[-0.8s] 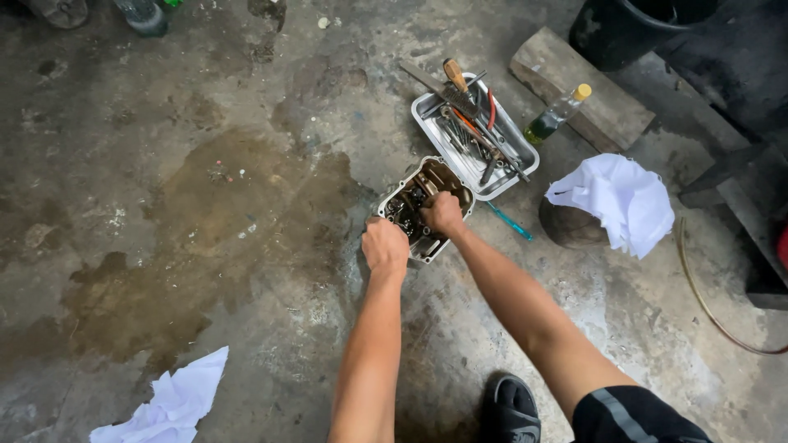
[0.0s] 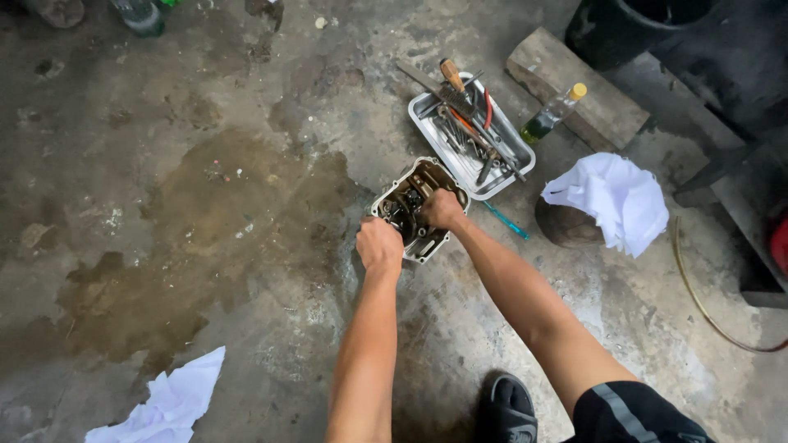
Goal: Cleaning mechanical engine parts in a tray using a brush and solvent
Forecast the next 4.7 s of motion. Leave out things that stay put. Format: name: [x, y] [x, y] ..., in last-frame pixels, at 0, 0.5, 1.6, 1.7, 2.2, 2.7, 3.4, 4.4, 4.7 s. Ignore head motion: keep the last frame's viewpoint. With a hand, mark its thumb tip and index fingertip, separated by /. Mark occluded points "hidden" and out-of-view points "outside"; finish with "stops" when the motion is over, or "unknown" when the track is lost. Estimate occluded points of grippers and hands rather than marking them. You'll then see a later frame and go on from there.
right hand: [422, 210]/[419, 208] [424, 207]/[423, 202] [434, 215]/[433, 207] [436, 209]/[436, 203] [434, 213]/[433, 205] [431, 205]/[432, 206] [440, 207]/[441, 208] [425, 202]/[428, 198] [438, 209]/[441, 205]

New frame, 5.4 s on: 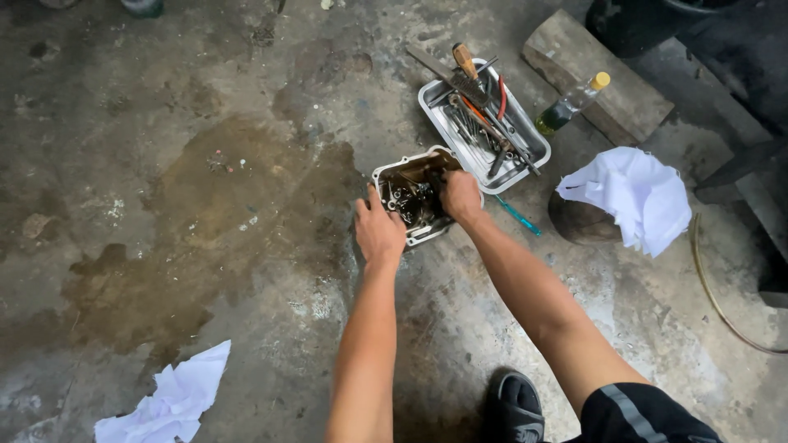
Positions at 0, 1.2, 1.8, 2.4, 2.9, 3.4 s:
left hand: [392, 215]/[368, 187] [394, 200]/[371, 190] [394, 207]/[375, 190] [398, 208]/[385, 210] [400, 204]/[381, 197] [428, 218]/[407, 244]
right hand: [446, 191]/[445, 187] [444, 192]/[445, 190] [450, 185]/[451, 175] [450, 188]/[450, 194] [449, 191]/[452, 192] [472, 181]/[467, 175]

